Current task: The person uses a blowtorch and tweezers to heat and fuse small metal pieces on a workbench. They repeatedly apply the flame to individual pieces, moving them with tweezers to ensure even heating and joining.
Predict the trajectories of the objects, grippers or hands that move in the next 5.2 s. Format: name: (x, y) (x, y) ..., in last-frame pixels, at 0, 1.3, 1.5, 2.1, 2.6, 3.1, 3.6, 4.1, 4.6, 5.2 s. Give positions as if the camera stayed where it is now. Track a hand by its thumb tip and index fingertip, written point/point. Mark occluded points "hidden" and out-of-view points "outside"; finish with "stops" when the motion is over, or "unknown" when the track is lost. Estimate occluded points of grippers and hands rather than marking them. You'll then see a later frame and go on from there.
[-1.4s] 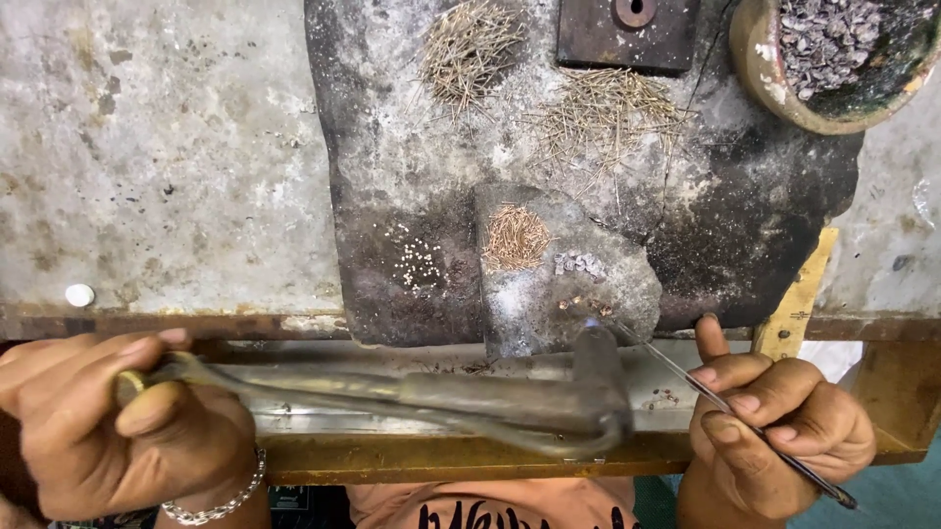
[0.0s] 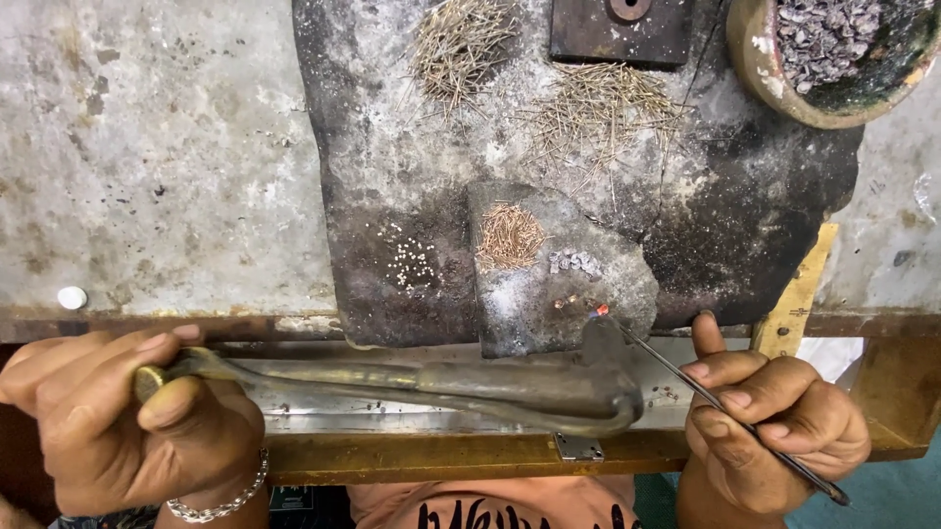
brass blowtorch: (412, 385) (360, 388) (347, 378) (335, 371) (336, 368) (332, 377) (332, 374) (328, 373) (350, 385) (348, 378)
steel tweezers: (731, 413) (740, 414) (732, 412) (730, 422) (726, 402) (722, 425) stops
left hand: (169, 396)/(161, 353) (101, 418)/(111, 368) (90, 412)/(92, 357) (65, 416)/(85, 369) (63, 415)/(82, 373) (55, 416)/(81, 366) (58, 414)/(72, 367) (50, 417)/(67, 376) (75, 418)/(85, 383) (83, 417)/(85, 372)
right hand: (714, 418)/(766, 437) (727, 425)/(786, 436) (713, 422)/(772, 434) (706, 427)/(764, 443) (695, 409)/(761, 424) (705, 432)/(761, 445) (697, 428)/(758, 437) (688, 428)/(748, 437) stops

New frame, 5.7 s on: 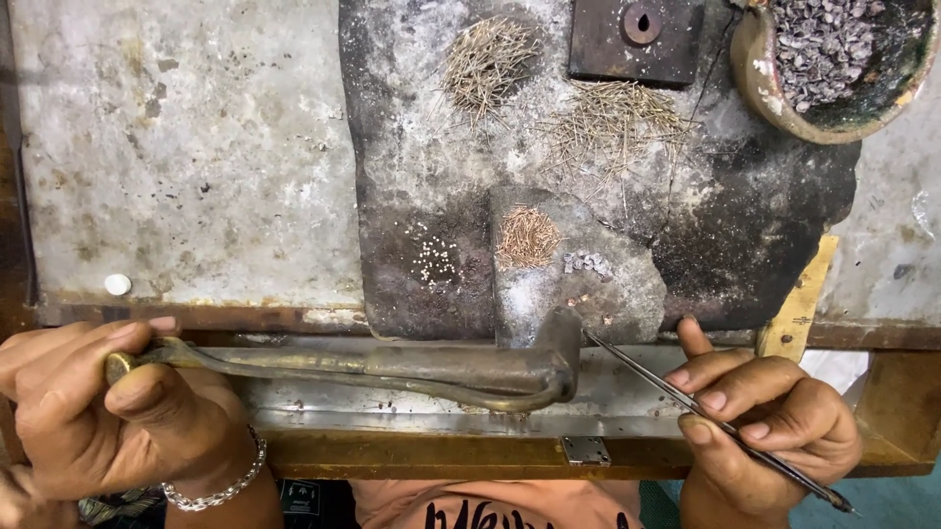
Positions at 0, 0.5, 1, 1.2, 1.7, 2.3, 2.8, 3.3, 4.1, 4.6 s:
brass blowtorch: (365, 364) (340, 338) (335, 333) (327, 330) (330, 332) (403, 361) (372, 348) (344, 330) stops
steel tweezers: (720, 422) (724, 423) (726, 424) (728, 423) (727, 430) (728, 423) (751, 432) (819, 371) (800, 353) (797, 347)
left hand: (128, 385)/(125, 356) (94, 384)/(99, 343) (96, 384)/(104, 341) (82, 389)/(93, 345) (82, 395)/(89, 343) (187, 380)/(184, 340) (147, 388)/(152, 349) (113, 384)/(118, 351) (114, 382)/(128, 342) (107, 380)/(124, 343)
right hand: (695, 421)/(753, 438) (696, 425)/(750, 440) (697, 424)/(751, 440) (701, 423)/(755, 442) (699, 431)/(756, 447) (691, 423)/(748, 439) (723, 442)/(785, 447) (720, 325)/(806, 351) (707, 298)/(787, 346) (714, 297)/(782, 345)

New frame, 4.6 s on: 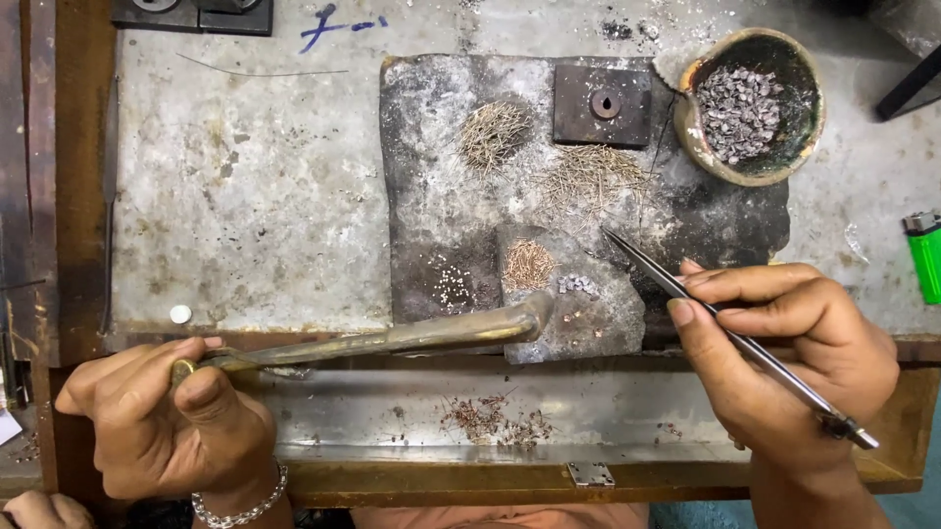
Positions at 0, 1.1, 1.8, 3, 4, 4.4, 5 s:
brass blowtorch: (376, 341) (412, 349) (423, 354) (418, 379) (423, 386) (423, 385) (389, 377)
steel tweezers: (740, 336) (706, 366) (692, 372) (694, 379) stops
thin metal pin: hidden (581, 301) (576, 312) (574, 324) stops
left hand: (193, 371)/(195, 351) (244, 361)/(238, 340) (254, 353)/(246, 340) (219, 365)/(232, 346) (204, 364)/(232, 344) (209, 365)/(233, 348) (184, 370)/(198, 350)
right hand: (674, 303)/(728, 335) (695, 372)/(740, 377) (690, 379)/(734, 389) (692, 385)/(730, 385) (693, 386)/(734, 386) stops

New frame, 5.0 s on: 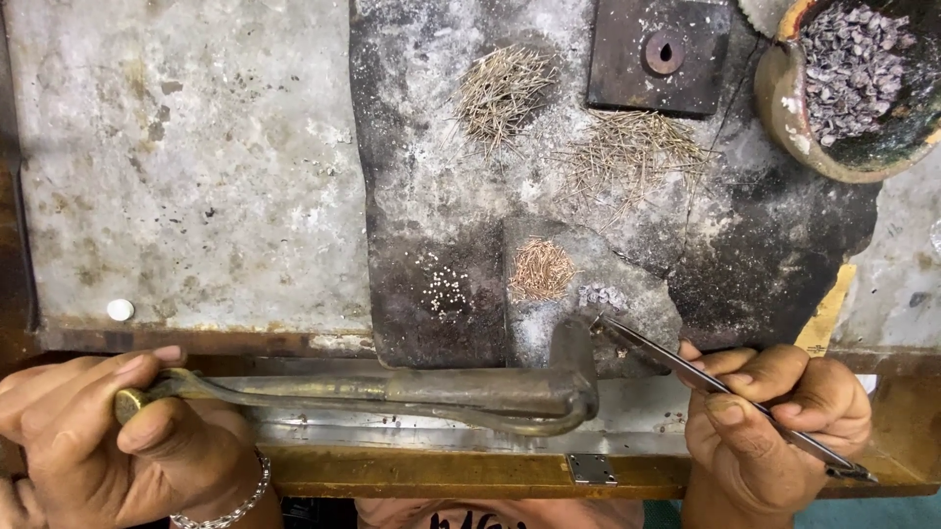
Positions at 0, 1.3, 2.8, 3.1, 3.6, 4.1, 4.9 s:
brass blowtorch: (375, 391) (352, 351) (349, 356) (348, 352) (348, 354) (388, 366) (410, 376)
steel tweezers: (732, 398) (819, 398) (849, 355) (845, 362) (848, 349) (825, 395) (756, 392)
thin metal pin: (595, 322) hidden (653, 270) (640, 270) stops
thin metal pin: hidden hidden hidden hidden hidden (636, 305) (601, 302)
left hand: (108, 407)/(139, 365) (117, 407)/(121, 371) (124, 404)/(128, 371) (133, 399)/(127, 366) (117, 410)/(123, 366) (168, 402)/(170, 363) (185, 405)/(188, 360)
right hand: (729, 404)/(780, 416) (802, 379)/(884, 436) (838, 359)/(929, 366) (824, 360)/(896, 368) (826, 345)/(905, 346) (819, 405)/(901, 408) (762, 404)/(812, 407)

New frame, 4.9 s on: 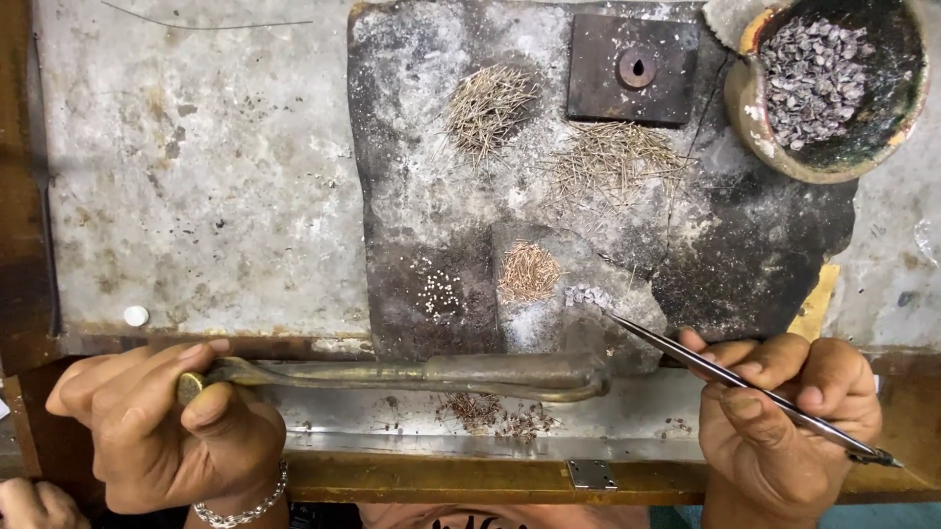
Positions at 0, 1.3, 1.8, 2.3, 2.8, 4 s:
brass blowtorch: (412, 375) (423, 380) (425, 384) (422, 384) (424, 384) (391, 384)
steel tweezers: (747, 388) (756, 410) (739, 404) stops
thin metal pin: (595, 304) (622, 317) (605, 324) stops
left hand: (202, 396)/(204, 359) (210, 386)/(217, 360) (218, 389)/(222, 356) (204, 387)/(212, 354) (187, 371)/(212, 352) (182, 403)/(184, 364)
right hand: (753, 400)/(801, 401) (754, 421)/(812, 431) (750, 415)/(792, 423) (747, 424)/(791, 426) (743, 422)/(792, 427) (747, 415)/(795, 422)

